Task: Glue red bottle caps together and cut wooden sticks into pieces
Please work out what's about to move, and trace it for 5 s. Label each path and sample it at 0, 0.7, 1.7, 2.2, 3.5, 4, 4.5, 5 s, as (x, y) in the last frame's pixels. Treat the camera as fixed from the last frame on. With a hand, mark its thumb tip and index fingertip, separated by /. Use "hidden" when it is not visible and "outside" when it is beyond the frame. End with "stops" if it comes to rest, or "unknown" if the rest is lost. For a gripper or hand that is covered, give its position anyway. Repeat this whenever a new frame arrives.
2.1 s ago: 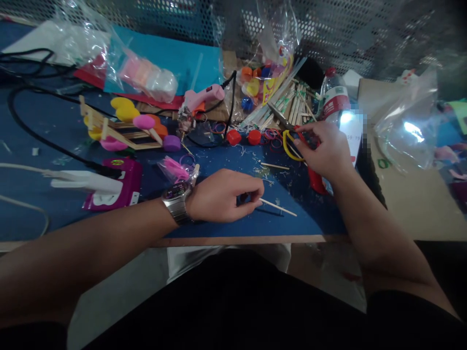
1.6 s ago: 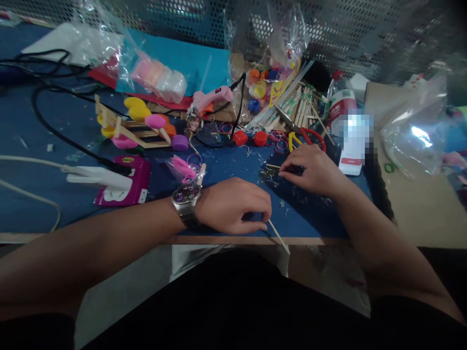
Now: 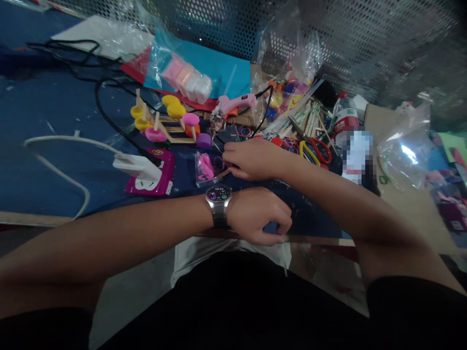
long thin wooden stick: (285, 257) (284, 254) (296, 213) (296, 182) (290, 162) (295, 163) (280, 177) (283, 180)
short flat wooden piece: (221, 176) (224, 174) (280, 155) (294, 167) (279, 163) (284, 182) (271, 185) (271, 186)
left hand: (283, 241)/(276, 239) (284, 241)/(275, 239) (284, 205)/(282, 206) (275, 181)/(279, 181) (285, 162)/(276, 167) (281, 183)/(279, 184) (266, 186)/(263, 179) (265, 184)/(263, 184)
right hand: (230, 168)/(229, 165) (232, 174)/(232, 171) (285, 162)/(279, 154) (295, 169)/(293, 168) (290, 168)/(282, 158) (295, 168)/(286, 152) (283, 184)/(275, 168) (285, 184)/(284, 183)

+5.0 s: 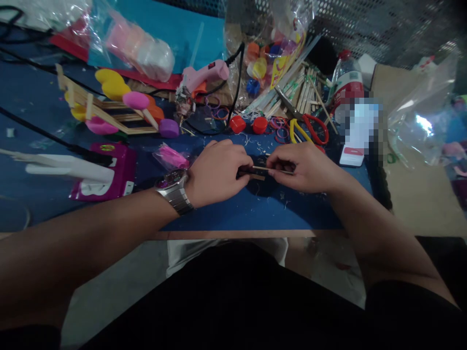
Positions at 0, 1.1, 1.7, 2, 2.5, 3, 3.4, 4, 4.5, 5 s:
long thin wooden stick: (269, 169) (270, 153) (271, 184) (267, 185) (264, 183) stops
short flat wooden piece: (255, 177) (261, 161) (256, 179) (257, 178) (255, 180) (253, 181) (253, 182) (255, 179) stops
left hand: (248, 175)/(247, 175) (257, 163)/(257, 167) (246, 175)/(250, 178) (247, 173)/(251, 177) (244, 172)/(252, 178) (240, 181)/(253, 184) (242, 186)/(257, 183) (244, 176)/(249, 182) (245, 176)/(253, 181) (243, 173)/(256, 174)
right hand: (270, 173)/(269, 173) (267, 166)/(271, 164) (270, 188)/(271, 190) (267, 190)/(271, 187) (267, 184)/(268, 184) (268, 181)/(268, 185) (268, 185)/(269, 188) (270, 182)/(270, 185) (269, 180)/(268, 185) (270, 179)/(266, 184)

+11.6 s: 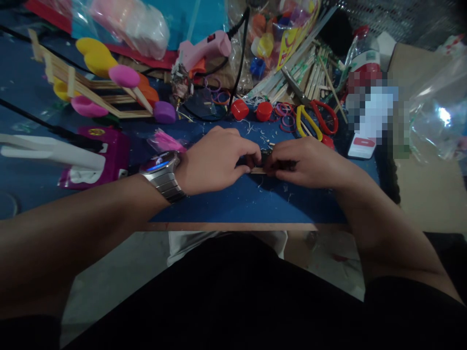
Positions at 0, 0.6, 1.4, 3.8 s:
long thin wooden stick: (264, 173) (264, 172) hidden (288, 173)
short flat wooden piece: (258, 170) (258, 170) hidden (270, 170)
left hand: (249, 166)/(258, 165) (247, 166)/(259, 165) (250, 181)/(253, 178) (254, 177)/(254, 179)

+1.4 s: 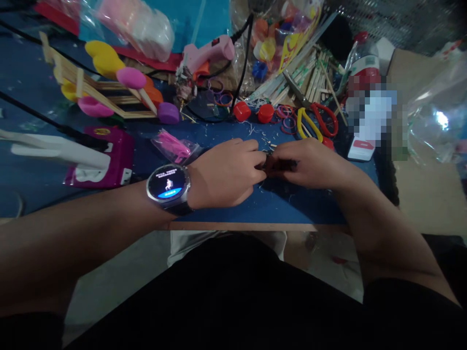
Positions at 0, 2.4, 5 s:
red and black utility knife: (328, 145) hidden (396, 170)

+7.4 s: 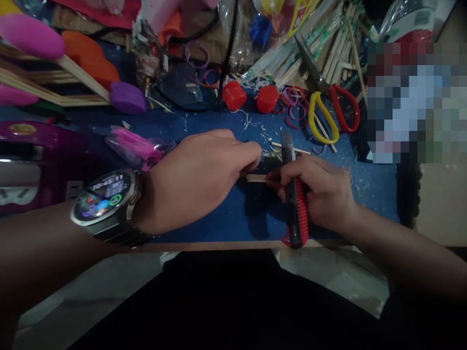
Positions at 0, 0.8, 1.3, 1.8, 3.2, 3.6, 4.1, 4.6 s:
long thin wooden stick: (263, 180) (263, 180) (263, 180) (263, 181) (268, 179) (269, 180) (280, 181) (279, 181)
short flat wooden piece: (255, 177) (255, 177) (255, 177) (256, 178) hidden hidden (273, 178) (274, 178)
red and black utility knife: (294, 194) (293, 195) (293, 194) (293, 194) (293, 195) (294, 196) (373, 257) (365, 252)
left hand: (238, 163)/(242, 175) (237, 163)/(243, 175) (239, 164)/(242, 175) (234, 165)/(245, 176) (258, 179)/(253, 189) (255, 177)/(250, 189) (258, 177)/(257, 188) (262, 176)/(267, 183)
right hand: (281, 183)/(278, 189) (282, 183)/(278, 189) (281, 182)/(279, 189) (284, 181)/(279, 188) (283, 180)/(280, 188) (280, 179)/(283, 186) (303, 208)/(302, 204) (296, 204)/(293, 201)

